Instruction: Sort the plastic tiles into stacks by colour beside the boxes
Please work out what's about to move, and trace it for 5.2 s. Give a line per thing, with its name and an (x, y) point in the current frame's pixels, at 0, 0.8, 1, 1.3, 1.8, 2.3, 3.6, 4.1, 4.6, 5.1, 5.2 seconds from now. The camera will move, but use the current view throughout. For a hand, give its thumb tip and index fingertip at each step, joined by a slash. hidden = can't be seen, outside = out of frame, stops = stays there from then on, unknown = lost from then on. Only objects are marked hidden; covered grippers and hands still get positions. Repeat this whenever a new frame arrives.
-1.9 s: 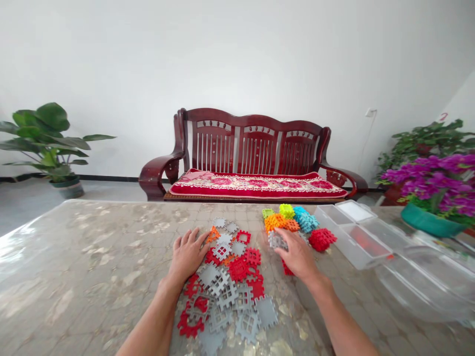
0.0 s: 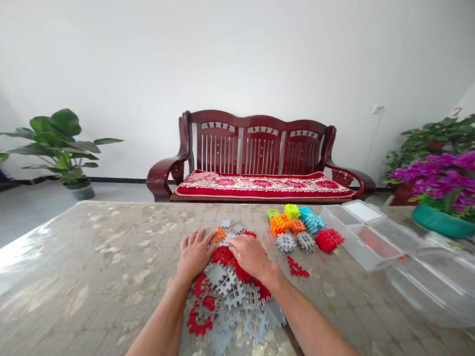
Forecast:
grey lattice tile: (229, 244) (256, 251) (257, 251) (265, 243) (285, 242) (284, 241) (288, 240) (288, 240) hidden hidden hidden
solid grey square tile: (230, 239) (230, 239) (230, 239) (230, 239) (230, 239) (230, 239) (230, 239) (256, 239) (285, 242) stops
right hand: (232, 248)/(225, 245) (260, 260)/(250, 242) (261, 260)/(251, 245) (272, 254)/(259, 236) (298, 251)/(281, 234) (294, 248)/(286, 243) (234, 246)/(233, 238) (263, 247)/(259, 231) (294, 246)/(289, 234) (256, 253)/(243, 243) (254, 253)/(243, 245)

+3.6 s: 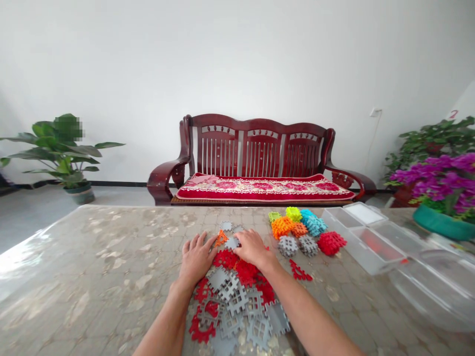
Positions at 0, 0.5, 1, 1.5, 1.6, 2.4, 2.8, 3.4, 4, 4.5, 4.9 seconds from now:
solid grey square tile: (232, 242) (258, 243) (287, 245) stops
solid grey square tile: (248, 251) (248, 251) (248, 251) (249, 250) (249, 250) (253, 246) (251, 247) (281, 246) (308, 242) stops
right hand: (235, 249)/(234, 242) (266, 250)/(260, 234) (297, 249)/(291, 237) (258, 257)/(245, 246) (257, 257)/(245, 248) (260, 237)/(256, 244) (254, 254)/(252, 242) (273, 244)/(274, 229) (311, 244)/(313, 234) (247, 238)/(241, 225) (229, 232)/(225, 228)

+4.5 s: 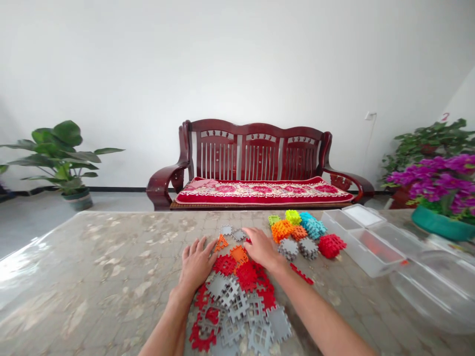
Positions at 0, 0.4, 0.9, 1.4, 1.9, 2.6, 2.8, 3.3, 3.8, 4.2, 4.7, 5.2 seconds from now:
small grey toothed tile: (240, 235) (243, 236) (246, 237) (250, 238) (251, 233) (308, 244) stops
light grey toothed tile: (227, 230) (227, 230) (227, 230) (227, 230) (227, 230) (227, 230) (227, 230) (225, 233) (247, 229) (291, 244) stops
left hand: (214, 253)/(216, 240) (214, 253)/(219, 242) (214, 253)/(219, 241) (214, 252)/(219, 241) (214, 252)/(219, 241) (214, 252)/(219, 241) (214, 252)/(218, 241) (213, 254)/(215, 245) (213, 252)/(215, 243) (212, 252)/(215, 244) (211, 254)/(214, 244) (211, 259)/(212, 249)
right hand: (248, 242)/(241, 229) (229, 236)/(226, 233) (235, 232)/(231, 234) (251, 233)/(248, 225) (251, 238)/(252, 225) (310, 243)/(308, 227) (289, 233)/(285, 224) (225, 237)/(224, 231) (253, 228)/(247, 220) (298, 239)/(291, 230) (291, 247)/(290, 233) (308, 258)/(299, 250)

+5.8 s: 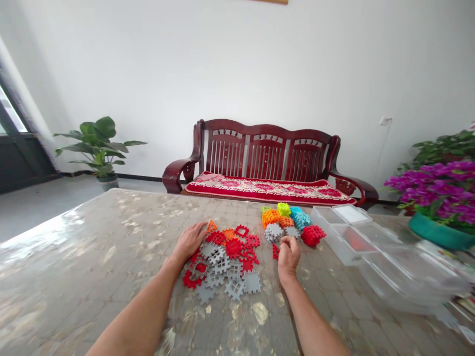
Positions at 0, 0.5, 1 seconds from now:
red triangular tile: (276, 252) (265, 259) (266, 260)
right hand: (283, 245)/(281, 241) (273, 247)/(273, 245) (280, 240)/(281, 229)

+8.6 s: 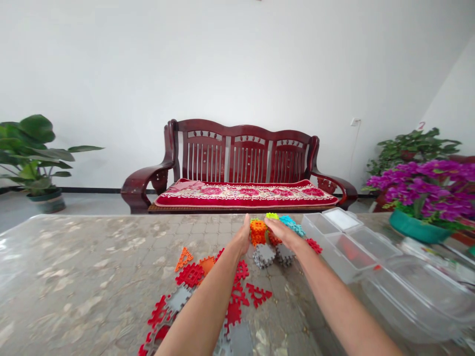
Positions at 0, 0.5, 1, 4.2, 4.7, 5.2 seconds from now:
left hand: (249, 215)/(264, 221) (253, 214)/(268, 224) (253, 215)/(266, 222) (259, 253)/(261, 241) (255, 258)/(262, 247) (254, 254)/(260, 241)
right hand: (261, 218)/(257, 222) (263, 217)/(254, 224) (264, 217)/(253, 224) (269, 269)/(274, 244) (267, 265)/(271, 244) (275, 261)/(275, 245)

